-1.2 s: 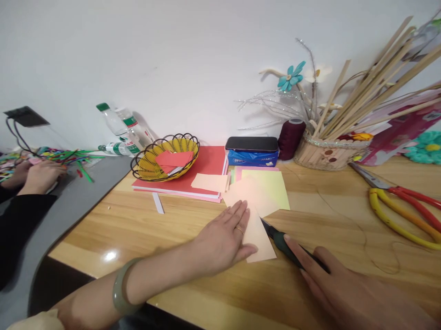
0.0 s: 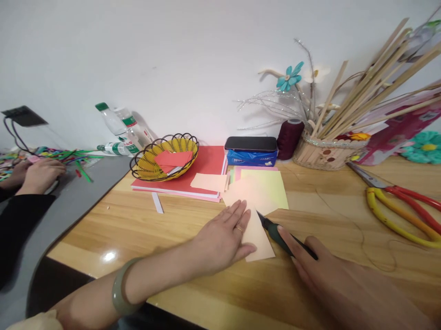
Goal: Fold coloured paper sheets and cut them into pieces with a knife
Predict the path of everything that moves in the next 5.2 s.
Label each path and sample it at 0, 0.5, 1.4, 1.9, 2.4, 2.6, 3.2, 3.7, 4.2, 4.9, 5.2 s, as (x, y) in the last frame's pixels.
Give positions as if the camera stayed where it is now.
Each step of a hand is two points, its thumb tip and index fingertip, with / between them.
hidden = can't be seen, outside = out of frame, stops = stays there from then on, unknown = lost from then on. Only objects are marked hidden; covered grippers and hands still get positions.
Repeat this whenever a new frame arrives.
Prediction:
dark green utility knife: (285, 239) (280, 229) (297, 197) (295, 197) (315, 193) (317, 191) (346, 206) stops
peach paper sheet: (249, 194) (250, 194) (248, 201) (248, 201) (248, 201) (249, 193) (272, 202) (268, 188) (275, 244) (275, 235) (271, 229)
peach paper strip: (258, 237) (258, 237) (255, 234) (210, 178) (206, 183) stops
left hand: (255, 251)/(250, 213) (255, 251)/(249, 213) (247, 218)/(242, 214) (193, 174)/(196, 160) (229, 184)/(231, 174) (255, 217)/(251, 212) (254, 203)/(266, 204) (237, 190)/(244, 190) (245, 225)/(248, 229) (253, 237)/(248, 242) (249, 237)/(249, 219)
right hand: (331, 266)/(278, 230) (315, 253)/(274, 223) (304, 210)/(292, 187) (300, 209)/(289, 186) (322, 206)/(317, 188) (324, 204)/(320, 187) (296, 214)/(284, 199) (314, 201)/(305, 202) unknown

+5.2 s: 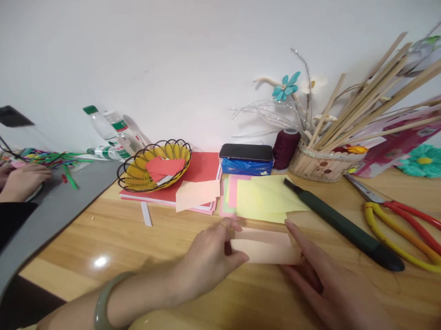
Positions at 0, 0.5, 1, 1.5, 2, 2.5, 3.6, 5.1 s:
left hand: (242, 256)/(242, 234) (243, 252)/(236, 264) (240, 248)/(239, 252) (239, 250)/(243, 253) (239, 248)/(249, 249) (243, 247)/(248, 259) (243, 251)/(245, 244) (241, 246)/(241, 252)
right hand: (288, 261)/(286, 221) (288, 259)/(291, 271) (287, 251)/(285, 255) (292, 255)/(275, 249) (292, 255)/(270, 247) (291, 257)/(271, 247) unknown

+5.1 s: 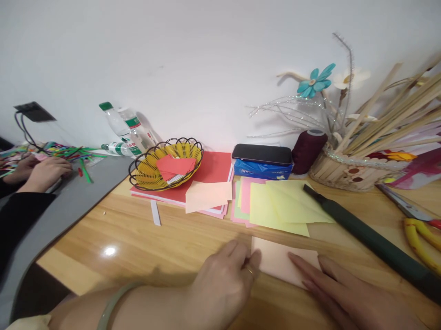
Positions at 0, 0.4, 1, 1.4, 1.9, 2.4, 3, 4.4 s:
peach paper sheet: (283, 261) (283, 262) (283, 261) (279, 269) (280, 271) (285, 272) (294, 265) (294, 271)
left hand: (256, 259)/(254, 263) (254, 259)/(255, 264) (257, 256)/(261, 257) (244, 247)/(251, 249) (247, 254)/(252, 251) (250, 256)/(254, 263) (270, 254)/(251, 249) (267, 255)/(249, 250)

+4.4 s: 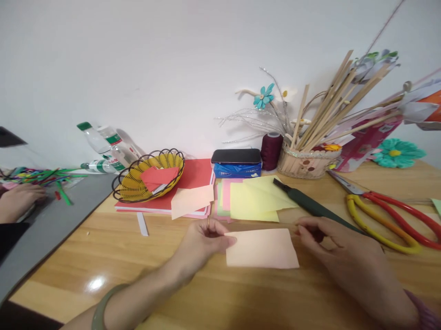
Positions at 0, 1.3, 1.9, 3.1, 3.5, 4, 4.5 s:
peach paper sheet: (262, 248) (261, 245) (260, 245) (265, 246) (265, 244) (265, 257) (266, 257)
left hand: (240, 239)/(227, 239) (238, 235)/(228, 236) (237, 235)/(229, 237) (237, 235)/(230, 240) (238, 239)/(230, 241) (234, 254)/(235, 258) (241, 254)/(258, 266)
right hand: (298, 229)/(293, 231) (280, 234)/(283, 242) (281, 231)/(282, 240) (284, 229)/(283, 236) (283, 228)/(287, 239) (280, 236)/(280, 242) (279, 236)/(275, 240)

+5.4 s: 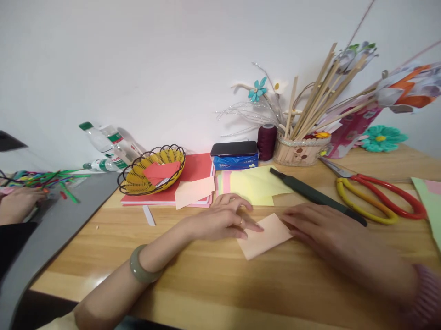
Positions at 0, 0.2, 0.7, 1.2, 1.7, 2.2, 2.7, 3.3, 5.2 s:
dark green utility knife: (315, 195) (315, 195) (315, 195) (315, 195) (315, 195) (315, 195) (315, 195) (304, 195) hidden
peach paper sheet: (264, 236) (262, 234) (264, 234) (265, 237) (272, 234) (265, 240) (252, 268) (248, 268) (237, 233)
left hand: (247, 239)/(261, 233) (246, 238)/(255, 234) (247, 238)/(259, 232) (246, 237)/(260, 232) (266, 253)/(278, 243) (244, 277)/(255, 262) (235, 282)/(256, 271) (253, 261)/(257, 239) (245, 240)/(248, 211)
right hand: (296, 231)/(278, 225) (268, 262)/(255, 237) (280, 326)/(247, 263) (281, 322)/(268, 252) (291, 291)/(286, 244) (300, 283)/(290, 244) (307, 227)/(307, 201) (317, 204)/(313, 193) unknown

